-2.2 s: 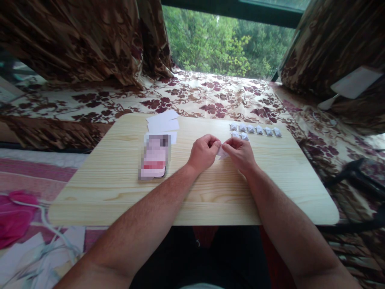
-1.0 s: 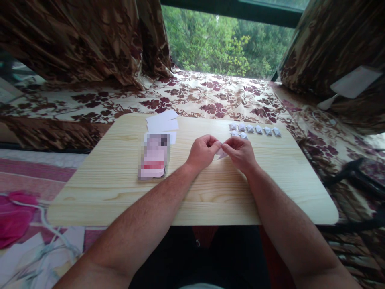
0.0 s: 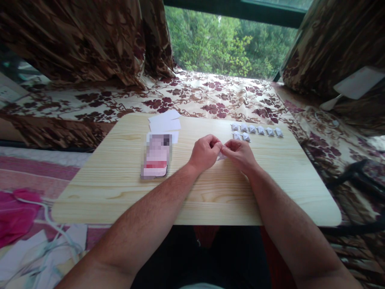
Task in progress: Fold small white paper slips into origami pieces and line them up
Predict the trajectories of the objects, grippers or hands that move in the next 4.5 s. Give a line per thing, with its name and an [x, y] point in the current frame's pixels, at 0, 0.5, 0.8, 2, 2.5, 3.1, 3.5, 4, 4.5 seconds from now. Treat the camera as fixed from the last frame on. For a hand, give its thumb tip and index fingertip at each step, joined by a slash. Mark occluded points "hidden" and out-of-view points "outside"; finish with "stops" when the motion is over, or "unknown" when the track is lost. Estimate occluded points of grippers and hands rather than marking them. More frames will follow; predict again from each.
white paper slip being folded: [221, 153] [221, 148] [221, 141] [220, 139] stops
left hand: [221, 144]/[220, 147] [220, 141]/[218, 144] [218, 138]/[217, 136] [222, 143]/[217, 142] [224, 144]/[222, 146] [222, 143]/[221, 144] [223, 142]/[221, 145] [225, 140]/[221, 145] [226, 145]/[224, 144]
right hand: [220, 148]/[224, 153] [222, 145]/[224, 148] [225, 144]/[227, 142] [224, 143]/[228, 144] [225, 144]/[225, 144] [225, 145]/[222, 147] [225, 147]/[221, 148] [224, 141]/[226, 147] [225, 143]/[228, 147]

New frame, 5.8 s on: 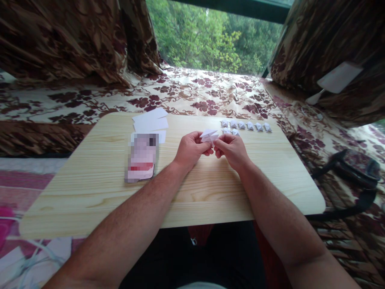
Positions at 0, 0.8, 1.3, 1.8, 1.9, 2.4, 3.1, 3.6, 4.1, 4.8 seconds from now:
white paper slip being folded: [210, 136] [210, 137] [210, 138] [211, 140] [212, 140] [213, 140] [210, 138] [209, 143] [207, 145] [208, 150]
left hand: [215, 144]/[212, 138] [216, 146]/[211, 138] [215, 148]/[211, 139] [217, 149]/[212, 140] [217, 149]/[213, 140] [218, 150]/[213, 141] [214, 147]/[211, 141] [211, 137]/[209, 140] [208, 137]/[206, 142] [211, 141]/[209, 147]

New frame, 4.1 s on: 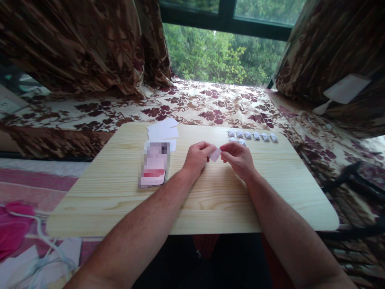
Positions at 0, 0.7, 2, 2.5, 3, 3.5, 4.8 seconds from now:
white paper slip being folded: [215, 154] [217, 159] [221, 159] stops
left hand: [217, 147]/[215, 152] [219, 150]/[217, 156] [222, 158]/[219, 151] [223, 159]/[220, 153] [223, 158]/[219, 153] [223, 159]/[221, 154] [223, 152]/[219, 155]

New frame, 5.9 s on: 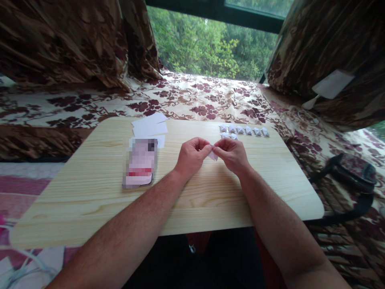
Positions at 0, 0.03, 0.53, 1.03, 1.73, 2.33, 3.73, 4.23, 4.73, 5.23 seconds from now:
right hand: [210, 148]/[215, 150] [210, 148]/[215, 150] [212, 148]/[214, 150] [209, 148]/[214, 153] [209, 151]/[214, 155] stops

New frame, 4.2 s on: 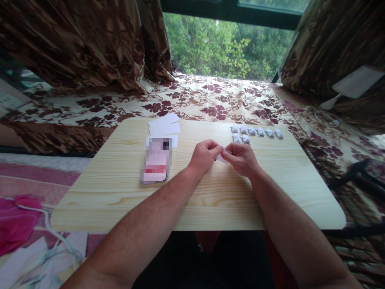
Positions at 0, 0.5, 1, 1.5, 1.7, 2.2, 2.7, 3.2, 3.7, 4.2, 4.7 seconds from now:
white paper slip being folded: [221, 157] [222, 157] [222, 157] [223, 146] [223, 146] [218, 141] [219, 144] stops
right hand: [221, 153]/[225, 159] [221, 151]/[227, 157] [223, 150]/[226, 157] [224, 147]/[225, 145] [227, 144]/[228, 141] [224, 147]/[227, 146] [223, 147]/[227, 147] [225, 148]/[226, 148] [225, 151]/[223, 152] [224, 153]/[222, 153] [223, 146]/[226, 152]

